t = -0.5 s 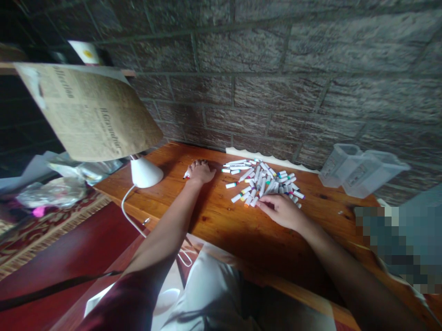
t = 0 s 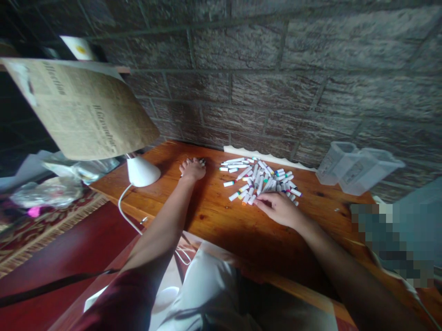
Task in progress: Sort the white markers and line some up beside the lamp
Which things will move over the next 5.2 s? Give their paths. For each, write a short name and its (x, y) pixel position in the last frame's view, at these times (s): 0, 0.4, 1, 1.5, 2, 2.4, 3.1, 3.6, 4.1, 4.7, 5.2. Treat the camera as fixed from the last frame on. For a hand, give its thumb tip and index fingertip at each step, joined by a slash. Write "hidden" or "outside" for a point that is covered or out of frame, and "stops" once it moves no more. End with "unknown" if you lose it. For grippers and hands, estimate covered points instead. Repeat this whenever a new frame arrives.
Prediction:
left hand: (205, 166)/(196, 161) (203, 166)/(198, 162) (211, 165)/(204, 159) (221, 168)/(221, 167) (220, 168)/(220, 168) (226, 169)/(227, 166) (238, 161)/(233, 154) (247, 169)/(244, 170) (256, 162)/(258, 157) (257, 163)/(257, 163) (244, 166)/(243, 165)
right hand: (256, 201)/(255, 206) (256, 202)/(255, 206) (255, 202)/(254, 206) (256, 201)/(254, 206) (256, 201)/(254, 207) (256, 201)/(254, 207) (256, 200)/(254, 205) (257, 199)/(255, 205) (260, 190)/(264, 201) (258, 192)/(262, 204) (272, 182)/(276, 195)

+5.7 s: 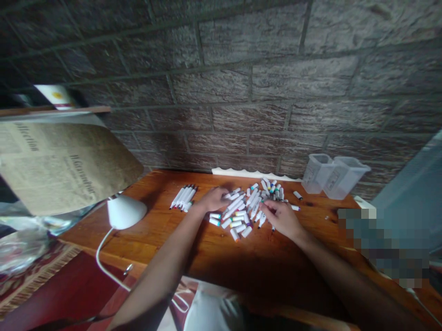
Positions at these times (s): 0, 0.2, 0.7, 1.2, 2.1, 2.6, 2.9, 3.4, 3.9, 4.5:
white marker with teal band: (225, 196) (231, 196) (215, 201) (246, 194) (270, 183) (245, 197) (246, 196) (243, 195) (242, 187) (257, 197)
left hand: (231, 200)/(231, 198) (233, 200)/(231, 201) (215, 204)/(213, 202) (243, 197)/(242, 195) (250, 194)/(248, 198) (246, 189)/(248, 194) (246, 190)/(248, 194) (243, 192)/(245, 193) (240, 193)/(246, 180) (247, 195)/(251, 189)
right hand: (260, 205)/(267, 216) (259, 205)/(268, 217) (258, 208)/(266, 219) (258, 203)/(256, 200) (281, 188)/(279, 183) (257, 211)/(251, 195) (259, 207)/(256, 191) (258, 209)/(253, 201) (257, 210)/(252, 208) (252, 220)/(248, 222)

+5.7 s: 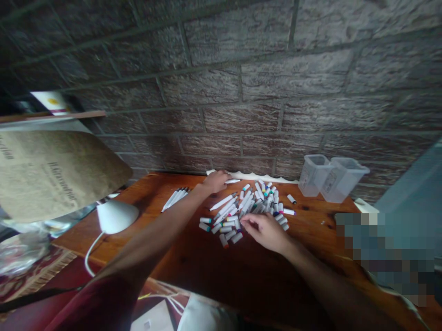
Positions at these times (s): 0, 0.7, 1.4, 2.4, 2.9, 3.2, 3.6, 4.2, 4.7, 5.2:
white marker with teal band: (229, 181) (182, 209) (182, 209) (182, 209) (182, 209) (182, 209) (189, 200) (184, 204) stops
white marker cap: hidden (174, 215) (203, 197) (226, 199) (226, 199) (226, 199) (226, 199) (226, 199) hidden hidden
white marker cap: hidden (229, 183) (229, 183) (229, 183) (229, 183) (229, 183) (229, 183) (229, 183) (219, 188) (206, 195)
left hand: (225, 185)/(231, 181) (185, 210)/(190, 205) (203, 203)/(205, 195) (186, 196)/(181, 193) (186, 198)/(183, 191) unknown

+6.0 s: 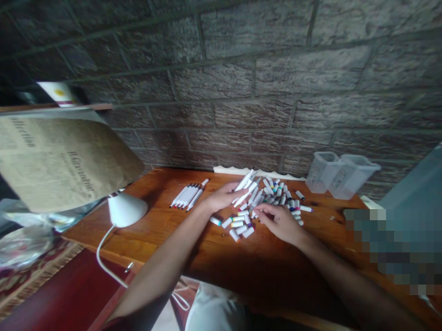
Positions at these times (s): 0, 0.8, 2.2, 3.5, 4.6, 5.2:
pair of white markers: (244, 180) (255, 190) (259, 199) hidden (242, 204) (256, 197)
white marker: (245, 194) (253, 208) (256, 220) (264, 198) (255, 205) (257, 218)
left hand: (250, 193)/(251, 197) (257, 205)/(261, 208) (260, 214)/(263, 221) (256, 187)/(265, 208) (255, 190)/(254, 197) (266, 207)/(265, 214)
right hand: (257, 213)/(254, 215) (263, 200)/(263, 201) (261, 204)/(264, 211) (267, 203)/(266, 195) (254, 223)/(246, 206) (259, 204)/(257, 199)

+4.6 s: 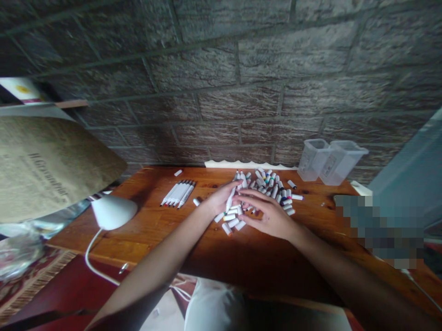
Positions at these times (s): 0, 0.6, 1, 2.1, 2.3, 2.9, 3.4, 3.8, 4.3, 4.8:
pair of white markers: (231, 198) (245, 190) (237, 214) (229, 180) (217, 172) (230, 198) (232, 196) (228, 196) (222, 198) (222, 198)
white marker: (245, 198) (247, 211) (246, 214) (247, 215) (248, 215) (251, 212) (249, 207) (247, 194) (249, 200) (250, 206)
left hand: (245, 183)/(245, 190) (256, 199)/(255, 206) (256, 202)/(255, 208) (235, 179)/(237, 180) (225, 176)/(222, 182) (233, 203)/(232, 195) (230, 193)/(232, 193) (242, 205)/(244, 195) (246, 207)/(249, 200) (251, 211)/(251, 205)
right hand: (244, 216)/(235, 199) (248, 197)/(247, 192) (249, 195)/(246, 190) (254, 190)/(256, 196) (255, 190)/(256, 196) (258, 188)/(259, 194) (255, 187)/(255, 192) (256, 185)/(254, 186) (263, 181)/(266, 201) (257, 186)/(268, 207)

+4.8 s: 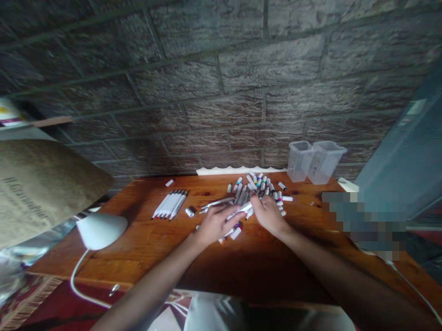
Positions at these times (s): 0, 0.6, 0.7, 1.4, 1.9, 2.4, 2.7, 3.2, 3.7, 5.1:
white marker: (241, 211) (242, 202) (243, 204) (244, 204) (237, 204) (232, 200) (238, 205) (243, 208) (222, 197) (226, 211)
left hand: (242, 215)/(243, 209) (237, 210)/(238, 211) (237, 211)/(238, 208) (242, 212)/(235, 211) (237, 209)/(233, 214) (233, 208)/(231, 209) (238, 213)/(236, 209) (241, 208)/(233, 223) (223, 191)/(230, 198) (233, 207)/(229, 204)
right hand: (246, 190)/(259, 210) (250, 188)/(259, 207) (255, 183)/(261, 206) (256, 191)/(257, 207) (254, 188)/(257, 212) (255, 186)/(257, 206) (248, 190)/(261, 210) (250, 192)/(259, 210) (248, 187)/(252, 208) (241, 196)/(251, 210)

